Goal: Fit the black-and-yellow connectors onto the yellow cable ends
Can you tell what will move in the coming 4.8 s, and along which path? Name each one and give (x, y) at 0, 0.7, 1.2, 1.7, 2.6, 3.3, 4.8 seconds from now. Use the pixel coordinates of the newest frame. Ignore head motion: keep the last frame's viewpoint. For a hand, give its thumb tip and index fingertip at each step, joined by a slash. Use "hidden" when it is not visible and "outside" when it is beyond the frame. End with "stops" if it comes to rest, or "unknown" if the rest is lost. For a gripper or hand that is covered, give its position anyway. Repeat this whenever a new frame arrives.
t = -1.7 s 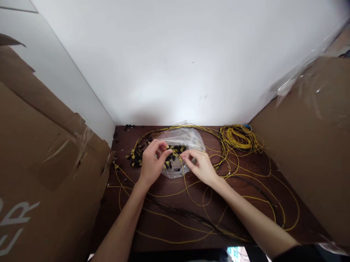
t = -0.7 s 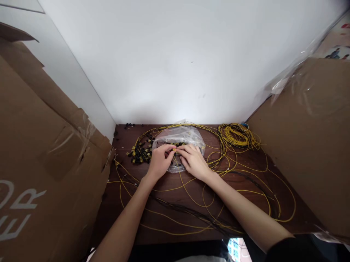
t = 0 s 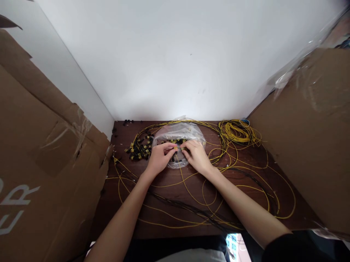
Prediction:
yellow cable: (196, 200) (193, 198) (192, 196) (191, 195) (191, 193) (191, 193) (191, 199)
black-and-yellow connector: (177, 148) (167, 142) (165, 142) (163, 141) (163, 140) (162, 143) (177, 150)
left hand: (177, 150)/(179, 147) (166, 144)/(168, 140) (164, 143)/(167, 140) (163, 142)/(165, 140) (164, 140)/(164, 138) (161, 143)/(164, 141) (178, 150)/(183, 151)
right hand: (184, 151)/(180, 149) (182, 160)/(169, 161) (183, 156)/(174, 160) (182, 157)/(174, 160) (185, 154)/(177, 157) (185, 154)/(177, 157) (180, 151)/(179, 148)

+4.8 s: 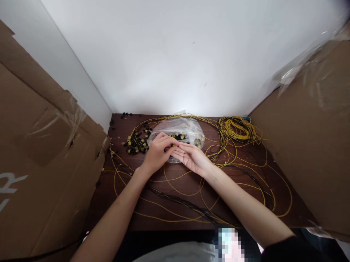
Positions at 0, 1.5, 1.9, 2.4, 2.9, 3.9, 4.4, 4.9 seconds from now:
yellow cable: (186, 194) (189, 196) (189, 196) (191, 198) (196, 202) stops
left hand: (175, 145)/(180, 146) (176, 144)/(178, 143) (174, 143)/(174, 141) (178, 146)/(178, 144) (178, 146)/(181, 141) (179, 146)/(178, 144) (179, 147)/(180, 142) (181, 150)/(184, 143)
right hand: (177, 145)/(176, 143) (179, 144)/(178, 142) (183, 140)/(184, 139) (180, 145)/(182, 142) (181, 142)/(182, 139) (179, 145)/(180, 142) (179, 145)/(181, 141) (180, 146)/(182, 139)

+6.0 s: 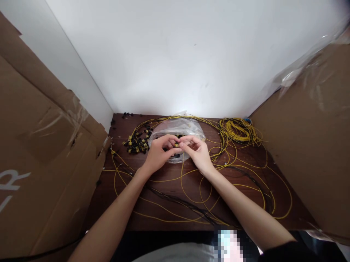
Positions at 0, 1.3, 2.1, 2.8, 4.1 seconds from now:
yellow cable: (197, 202) (320, 121) (220, 121) (208, 122) (209, 123)
black-and-yellow connector: (178, 145) (122, 124) (124, 128) (132, 134) (131, 135)
left hand: (181, 149)/(180, 143) (127, 124)/(119, 123) (129, 127)/(120, 126) (140, 132)/(133, 137) (136, 132)/(132, 134)
right hand: (180, 144)/(180, 140) (329, 70)/outside (224, 116)/(229, 113) (211, 124)/(210, 122) (195, 149)/(194, 148)

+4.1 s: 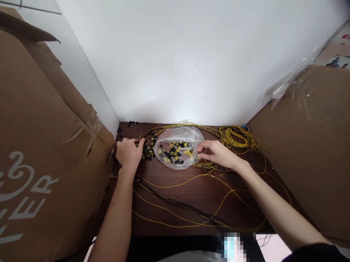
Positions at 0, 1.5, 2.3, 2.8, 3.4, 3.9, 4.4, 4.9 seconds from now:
yellow cable: (189, 181) (189, 181) (187, 185) (188, 186) (221, 153) (230, 144) (217, 147) (189, 169)
left hand: (143, 139)/(138, 141) (143, 141)/(139, 140) (141, 141)/(139, 139) (141, 142)/(140, 139) (141, 142)/(140, 139) (152, 136)/(155, 135) (182, 156)/(188, 159) (187, 161)/(188, 170)
right hand: (199, 155)/(198, 155) (212, 166)/(208, 165) (188, 186)/(188, 188) (192, 184)/(191, 188) (229, 157)/(221, 157) (241, 149)/(234, 147) (221, 144)/(214, 144) (190, 168)/(191, 180)

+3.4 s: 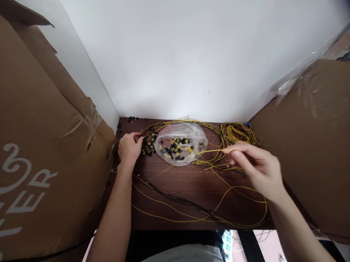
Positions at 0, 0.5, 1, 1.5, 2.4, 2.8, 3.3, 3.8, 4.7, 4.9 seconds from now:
yellow cable: (223, 150) (232, 140) (219, 143) (189, 165) (207, 167) (199, 167) (202, 167) (215, 148) (208, 178) (198, 199)
left hand: (142, 137)/(140, 135) (152, 132)/(156, 130) (182, 152)/(189, 155) (188, 158)/(189, 166) (157, 128)/(160, 131) (196, 166)/(197, 169) (175, 143)/(177, 146) (150, 125)/(152, 130) (159, 134)/(159, 137) (160, 134)/(159, 138)
right hand: (231, 154)/(223, 154) (244, 145)/(236, 144) (223, 141)/(216, 140) (191, 165)/(191, 176) (215, 170)/(209, 173) (203, 170)/(200, 176) (209, 170)/(203, 174) (224, 161)/(220, 162) (257, 130)/(257, 143) (190, 161)/(188, 158)

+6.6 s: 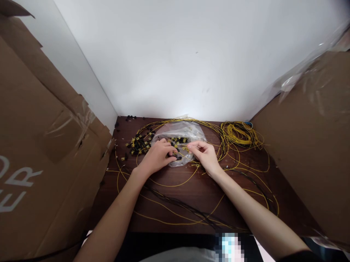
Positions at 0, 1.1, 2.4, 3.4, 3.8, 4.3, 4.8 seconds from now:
yellow cable: (172, 186) (176, 194) (178, 196) (179, 196) (179, 196) (177, 196) (175, 196)
black-and-yellow connector: (178, 157) (178, 149) (182, 148) stops
left hand: (177, 159)/(181, 155) (180, 153)/(184, 137) (183, 150)/(181, 147) (184, 152)/(183, 149) (184, 151)/(181, 150) (185, 153)/(183, 152) (185, 152)/(183, 152)

